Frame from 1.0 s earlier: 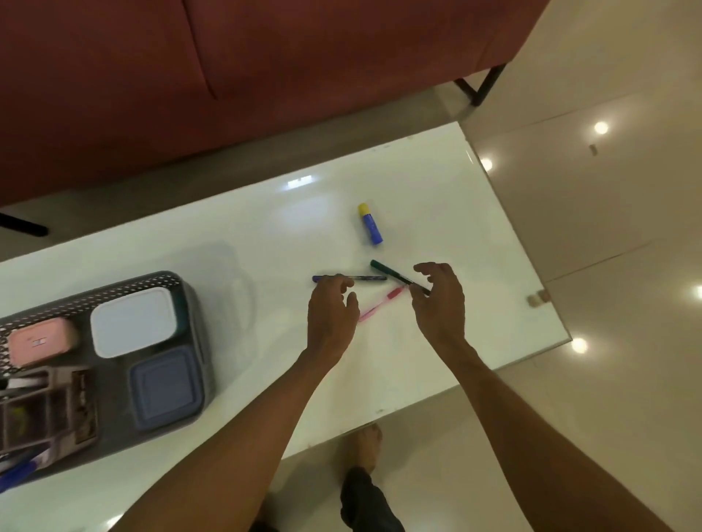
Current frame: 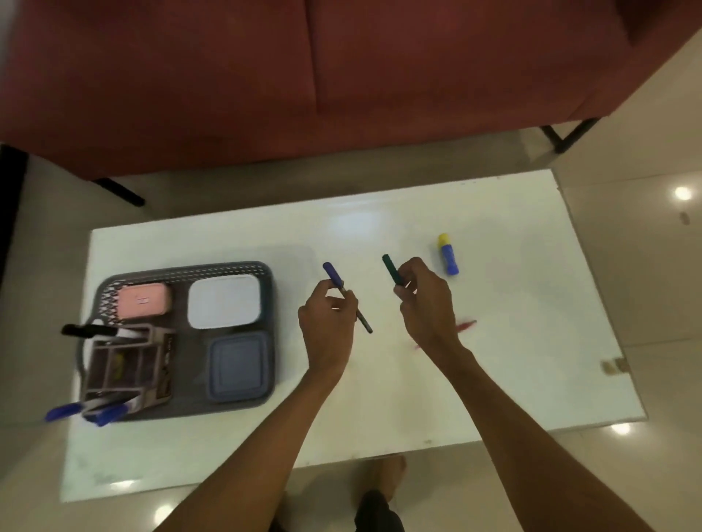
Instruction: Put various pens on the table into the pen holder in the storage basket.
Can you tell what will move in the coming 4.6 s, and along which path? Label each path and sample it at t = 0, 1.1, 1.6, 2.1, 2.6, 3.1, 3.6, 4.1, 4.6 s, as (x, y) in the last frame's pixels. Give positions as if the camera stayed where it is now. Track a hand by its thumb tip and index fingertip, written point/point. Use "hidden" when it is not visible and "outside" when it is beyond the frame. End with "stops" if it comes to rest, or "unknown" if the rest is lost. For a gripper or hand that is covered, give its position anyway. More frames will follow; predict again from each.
dark blue pen: (348, 297) (41, 358) (72, 368) (93, 344) stops
dark green pen: (399, 281) (78, 339) (96, 349) stops
pink pen: (450, 332) (450, 332) (450, 332) (450, 332) (450, 332) (450, 332) (450, 332) (411, 314) (190, 351)
blue glue stick with yellow cap: (448, 255) (448, 255) (448, 255) (448, 255) (448, 255) (448, 255) (448, 255) (447, 249) (260, 299)
left hand: (351, 291)/(348, 289) (36, 367)/(35, 366) (70, 374)/(62, 386) (51, 386)/(40, 377) (262, 354)/(257, 339) (420, 329)/(422, 315) (467, 334)/(453, 317) (417, 317)/(412, 313) (199, 350)/(192, 338)
right hand: (405, 295)/(401, 283) (76, 354)/(61, 338) (97, 361)/(87, 344) (112, 363)/(94, 333) (305, 343)/(299, 323) (468, 335)/(469, 321) (447, 260)/(458, 250) (441, 261)/(452, 252) (264, 313)/(267, 301)

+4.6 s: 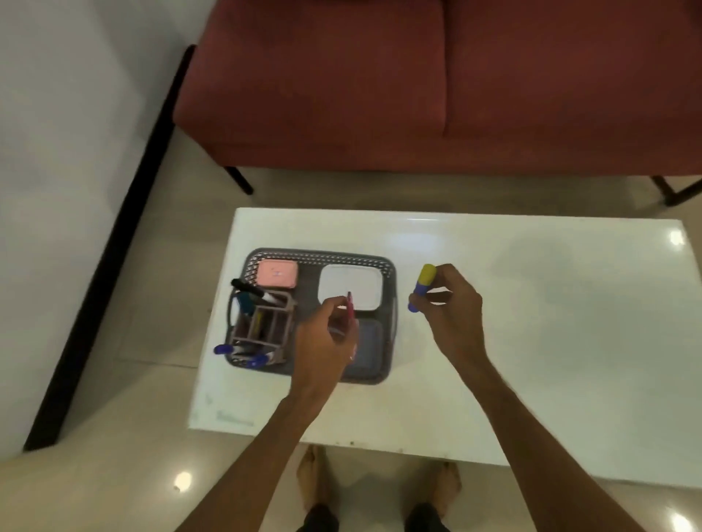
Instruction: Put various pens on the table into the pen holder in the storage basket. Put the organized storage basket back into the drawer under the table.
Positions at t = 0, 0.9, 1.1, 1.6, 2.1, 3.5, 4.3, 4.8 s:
dark blue pen: (242, 301) (242, 301) (242, 301) (242, 301) (242, 301) (238, 321) outside (236, 476)
dark green pen: (247, 305) (247, 305) (247, 305) (247, 305) (247, 305) (243, 321) outside (242, 478)
pink pen: (351, 320) (237, 316) (241, 317) (247, 310) (247, 310) (245, 329) outside (243, 494)
blue glue stick with yellow cap: (421, 287) (267, 320) (260, 326) (260, 326) (260, 326) (269, 345) outside (261, 508)
gray plastic storage basket: (311, 315) (311, 315) (311, 315) (311, 315) (311, 315) (299, 334) outside (287, 500)
left hand: (358, 321)/(354, 310) (246, 319)/(242, 313) (246, 320)/(243, 315) (238, 329)/(234, 320) (227, 328)/(220, 314) (219, 331)/(231, 319) outside (220, 496)/(232, 484)
right hand: (416, 301)/(424, 291) (273, 328)/(273, 318) (272, 331)/(272, 315) (277, 338)/(278, 321) (286, 328)/(297, 311) (387, 346)/(377, 327) outside (355, 516)/(352, 497)

